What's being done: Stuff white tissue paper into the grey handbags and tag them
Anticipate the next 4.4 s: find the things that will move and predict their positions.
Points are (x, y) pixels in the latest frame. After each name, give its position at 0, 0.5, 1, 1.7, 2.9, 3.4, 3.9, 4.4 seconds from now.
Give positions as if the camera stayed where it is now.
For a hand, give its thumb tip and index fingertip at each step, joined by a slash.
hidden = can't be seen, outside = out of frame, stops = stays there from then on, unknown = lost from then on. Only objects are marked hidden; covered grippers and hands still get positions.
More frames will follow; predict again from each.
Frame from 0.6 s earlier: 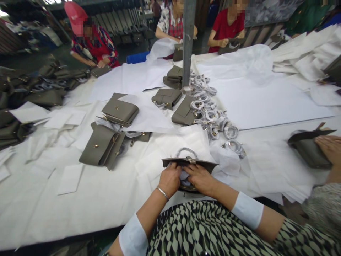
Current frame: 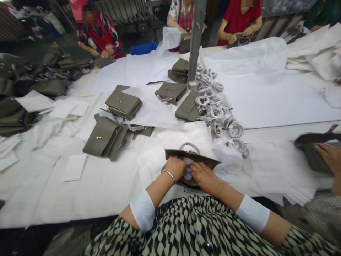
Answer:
grey handbag with gold clasp: (191, 169) (190, 171) (191, 166) (190, 165) (188, 171) (189, 166) (185, 168) (188, 158)
crumpled white tissue paper: (187, 172) (184, 169) (184, 163) (183, 161) (177, 167) (182, 163) (180, 163) (187, 155)
left hand: (183, 165)/(181, 168) (177, 173)/(178, 175) (178, 173)/(182, 172) (170, 166)/(172, 164) (170, 178)/(174, 171) (176, 167)/(174, 165) (173, 168)/(173, 168) (172, 166)/(171, 164)
right hand: (193, 174)/(190, 175) (191, 173)/(189, 174) (198, 166)/(189, 163) (194, 164)/(197, 166) (183, 177)/(183, 176) (185, 173)/(185, 168) (193, 173)/(193, 169) (205, 120)/(202, 129)

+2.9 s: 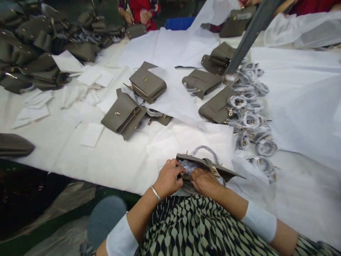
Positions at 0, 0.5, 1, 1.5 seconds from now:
grey handbag with gold clasp: (201, 177) (203, 173) (199, 173) (206, 165)
crumpled white tissue paper: (189, 168) (195, 165) (194, 165) (206, 162)
left hand: (181, 178)/(187, 173) (189, 169)/(187, 165) (186, 169)/(186, 169) (187, 167)/(186, 165)
right hand: (194, 181)/(193, 180) (196, 177)/(197, 172) (206, 181)/(207, 177) (248, 130)/(237, 139)

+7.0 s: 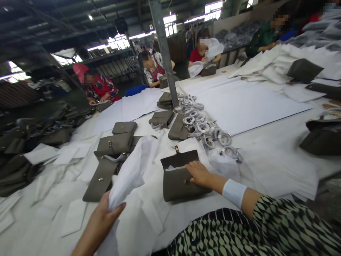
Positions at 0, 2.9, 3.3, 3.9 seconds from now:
grey handbag with gold clasp: (184, 178) (193, 189) (195, 179) (193, 184)
large white tissue sheet: (131, 174) (139, 236) (149, 214) (149, 210)
right hand: (192, 179)/(186, 167) (183, 197)/(185, 201) (183, 173)/(185, 177) (216, 191)/(211, 190)

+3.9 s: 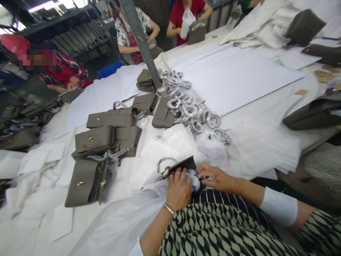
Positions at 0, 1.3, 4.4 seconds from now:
large white tissue sheet: (131, 217) (132, 212) (132, 224)
left hand: (190, 187)/(190, 182) (197, 194)/(199, 191) (198, 196)/(201, 188)
right hand: (204, 183)/(199, 183) (205, 177)/(198, 178) (199, 171)/(195, 167)

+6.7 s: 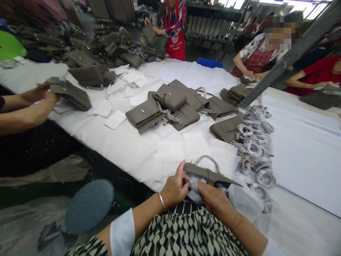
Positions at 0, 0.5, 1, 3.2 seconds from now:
left hand: (186, 185)/(185, 163) (182, 184)/(184, 181) (176, 188)/(181, 188) (176, 188)/(179, 189)

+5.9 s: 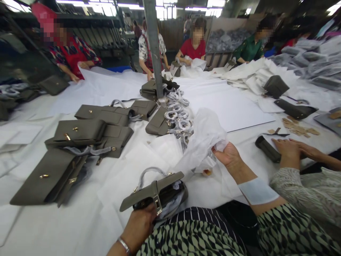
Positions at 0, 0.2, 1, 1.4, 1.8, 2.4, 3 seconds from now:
grey handbag with gold clasp: hidden (157, 197) (155, 191) (155, 192) (157, 193) (157, 197) (157, 200)
thin white tissue sheet: (204, 141) (203, 143) (143, 203) (143, 204) (151, 204) (155, 209) (161, 210)
right hand: (214, 136)/(207, 133) (210, 144)/(200, 140) (162, 206)/(161, 201) (166, 199)/(163, 198) (173, 200)/(170, 203) (177, 203)/(178, 207) (180, 196)/(173, 193)

